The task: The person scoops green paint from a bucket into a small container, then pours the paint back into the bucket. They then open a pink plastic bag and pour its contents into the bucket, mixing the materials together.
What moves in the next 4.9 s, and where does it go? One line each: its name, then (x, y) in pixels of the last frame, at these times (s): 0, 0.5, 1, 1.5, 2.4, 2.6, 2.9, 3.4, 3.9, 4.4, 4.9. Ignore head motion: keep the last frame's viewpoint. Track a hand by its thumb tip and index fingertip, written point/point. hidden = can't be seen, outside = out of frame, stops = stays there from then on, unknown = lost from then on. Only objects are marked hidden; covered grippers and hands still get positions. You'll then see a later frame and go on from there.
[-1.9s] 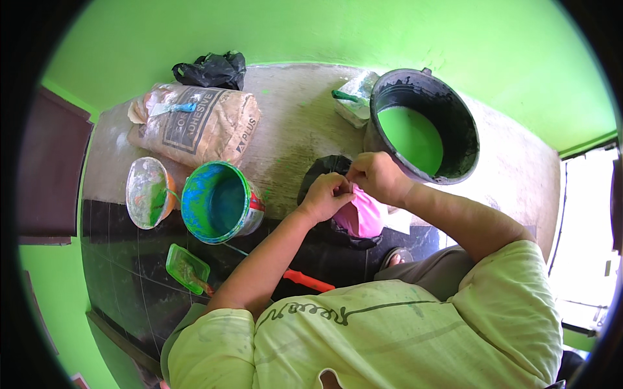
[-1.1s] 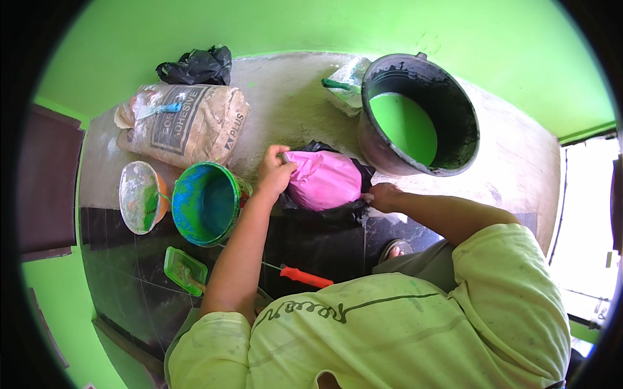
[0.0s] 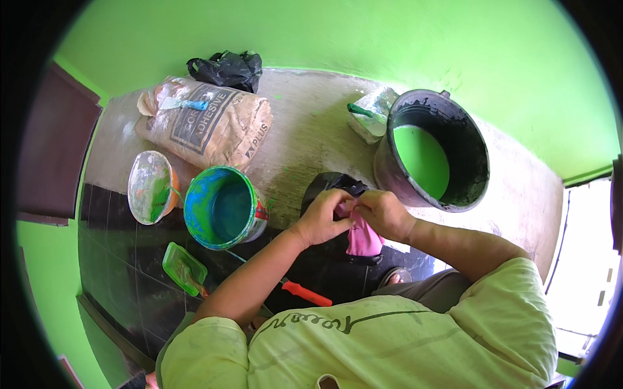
pink plastic bag of paint: (361, 233) (363, 231) (349, 225) (351, 224) (364, 229) (363, 230) (362, 240) (357, 225) (359, 223) (367, 229) (362, 224)
putty knife with blue handle: (184, 104) (184, 104) (184, 104) (184, 104) (184, 104) (184, 104) (186, 104) (204, 95) (363, 79) (375, 70) (418, 54)
left hand: (358, 218)/(353, 203) (362, 208)/(360, 211) (347, 202)/(339, 209) (343, 195)/(339, 201) (365, 201)/(360, 207) (370, 203)/(364, 207) (362, 204)/(362, 201) (360, 206)/(352, 214) (356, 206)/(345, 217) (366, 213)/(354, 224) (358, 202)/(348, 213)
right hand: (357, 211)/(359, 208) (376, 207)/(377, 201) (350, 205)/(349, 197) (353, 203)/(354, 200) (319, 151)/(327, 146) (222, 112)/(225, 110) (201, 113)/(204, 103) (209, 89)/(221, 94) (403, 100)/(394, 100) (397, 80)/(389, 69) (442, 98)/(430, 78)

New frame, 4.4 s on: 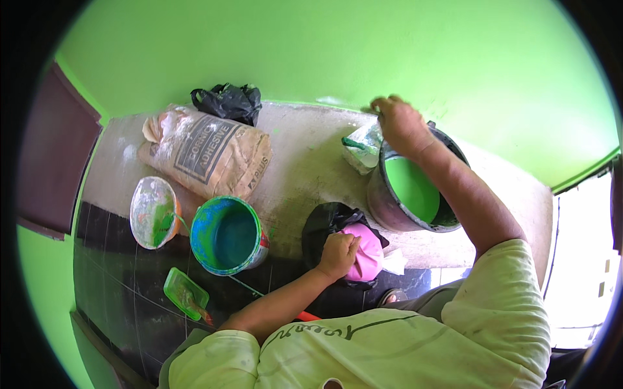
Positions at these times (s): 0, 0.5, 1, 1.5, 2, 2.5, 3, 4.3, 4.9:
pink plastic bag of paint: (363, 253) (358, 249) (358, 251) (356, 251) (365, 249) (358, 250) (354, 256) (350, 258) (357, 258)
putty knife with blue handle: (366, 109) (404, 92) (400, 136) (415, 165) (400, 144) (390, 148) (224, 151) (339, 170) (336, 213)
left hand: (362, 239)/(350, 249) (353, 229)/(344, 239) (351, 229)/(342, 239) (351, 229)/(343, 238) (359, 227)/(349, 235) (356, 229)/(347, 238) (355, 230)/(350, 238) (346, 220)/(344, 231) (356, 232)/(355, 225)
right hand: (385, 117)/(378, 106) (426, 129)/(414, 112) (420, 149)/(409, 130) (433, 182)/(426, 164) (401, 139)/(402, 151) (413, 153)/(408, 169) (250, 158)/(244, 144) (349, 183)/(349, 179) (348, 224)/(347, 220)

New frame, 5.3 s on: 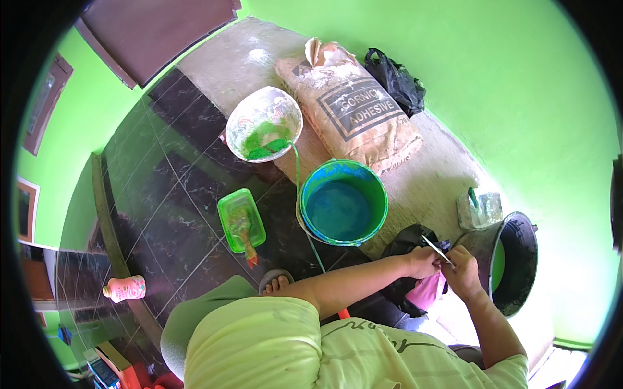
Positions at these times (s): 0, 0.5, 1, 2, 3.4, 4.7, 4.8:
pink plastic bag of paint: (425, 288) (430, 279) (432, 275) (429, 277) (439, 290) (441, 283) (442, 284)
putty knife with blue handle: (443, 256) (458, 239) (457, 267) (442, 255) (473, 192) (481, 236) (501, 236)
left hand: (438, 269)/(440, 263) (442, 258)/(439, 257) (441, 247)/(434, 254) (432, 243)/(432, 242) (446, 267)/(442, 269) (448, 255)/(441, 256) (446, 254)/(439, 255)
right hand: (443, 265)/(447, 261) (461, 249)/(465, 250) (465, 281)/(468, 280) (448, 268)/(449, 268) (466, 210)/(461, 220) (476, 245)/(476, 248) (484, 241)/(482, 245)

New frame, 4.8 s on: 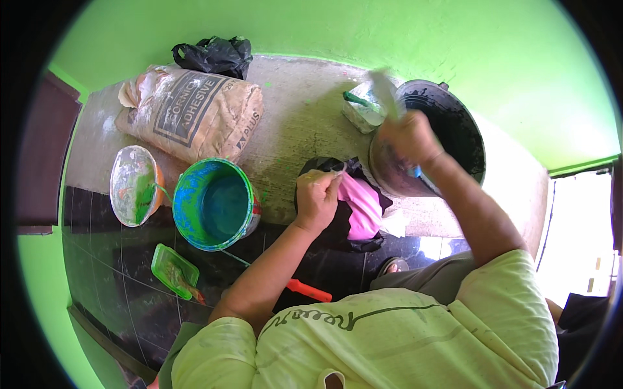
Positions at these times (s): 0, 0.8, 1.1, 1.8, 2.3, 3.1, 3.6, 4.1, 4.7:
putty knife with blue handle: (397, 117) (352, 176) (344, 170) (349, 130) (261, 113) (211, 97) stops
left hand: (343, 176)/(337, 182) (341, 175)/(342, 174) (339, 174)/(340, 175) (341, 183)/(340, 184) (341, 180)/(338, 186) (333, 183)/(333, 181) (354, 187)/(352, 186) (353, 192)/(352, 191) (352, 185)/(348, 183)
right hand: (378, 135)/(381, 140) (349, 176)/(342, 172) (346, 176)/(346, 165) (352, 143)/(356, 130) (279, 117)/(276, 106) (285, 99)/(289, 89) (366, 212)/(365, 184) (358, 206)/(368, 197) (358, 200)/(363, 197)

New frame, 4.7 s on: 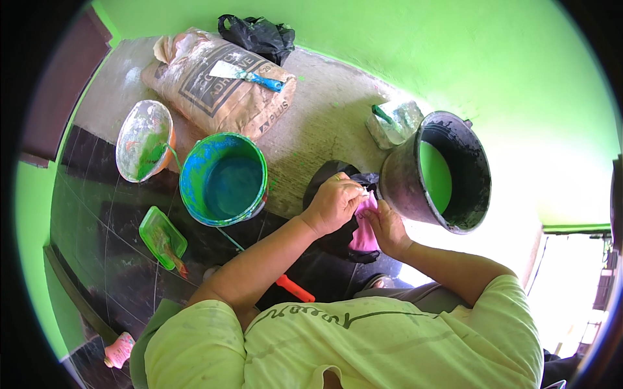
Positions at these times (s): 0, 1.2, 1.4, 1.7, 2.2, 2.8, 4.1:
pink plastic bag of paint: (364, 224) (366, 235) (371, 234) (373, 242) (410, 230) (354, 236) (332, 203)
left hand: (366, 197)/(362, 194) (364, 200)/(362, 192) (367, 226)/(343, 140) (344, 290)/(339, 158) (385, 274)/(405, 162) (343, 285)/(380, 220) (327, 219)/(363, 201)
right hand: (365, 213)/(370, 212) (378, 219)/(378, 221) (400, 218)/(397, 220) (421, 225)/(434, 229) (502, 200)/(500, 230) (339, 185)/(374, 213) (261, 168)/(281, 156)

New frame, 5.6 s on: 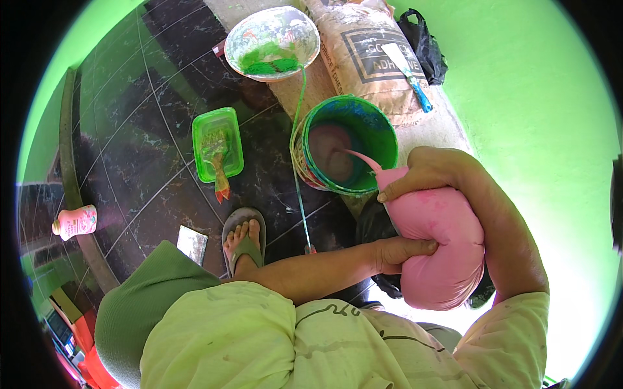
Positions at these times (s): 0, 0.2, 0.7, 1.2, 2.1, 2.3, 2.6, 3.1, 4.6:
left hand: (436, 245)/(456, 241) (438, 247)/(457, 243) (438, 242)/(458, 238) (442, 238)/(460, 237) (442, 238)/(458, 236) (441, 234)/(461, 236) (443, 222)/(464, 232) (443, 218)/(465, 233) unknown
right hand: (386, 201)/(423, 190) (388, 205)/(424, 191) (381, 181)/(412, 187) (390, 194)/(420, 183) (392, 198)/(420, 192) (379, 191)/(406, 190) (374, 190)/(399, 190) (385, 190)/(411, 187) (395, 200)/(423, 189)

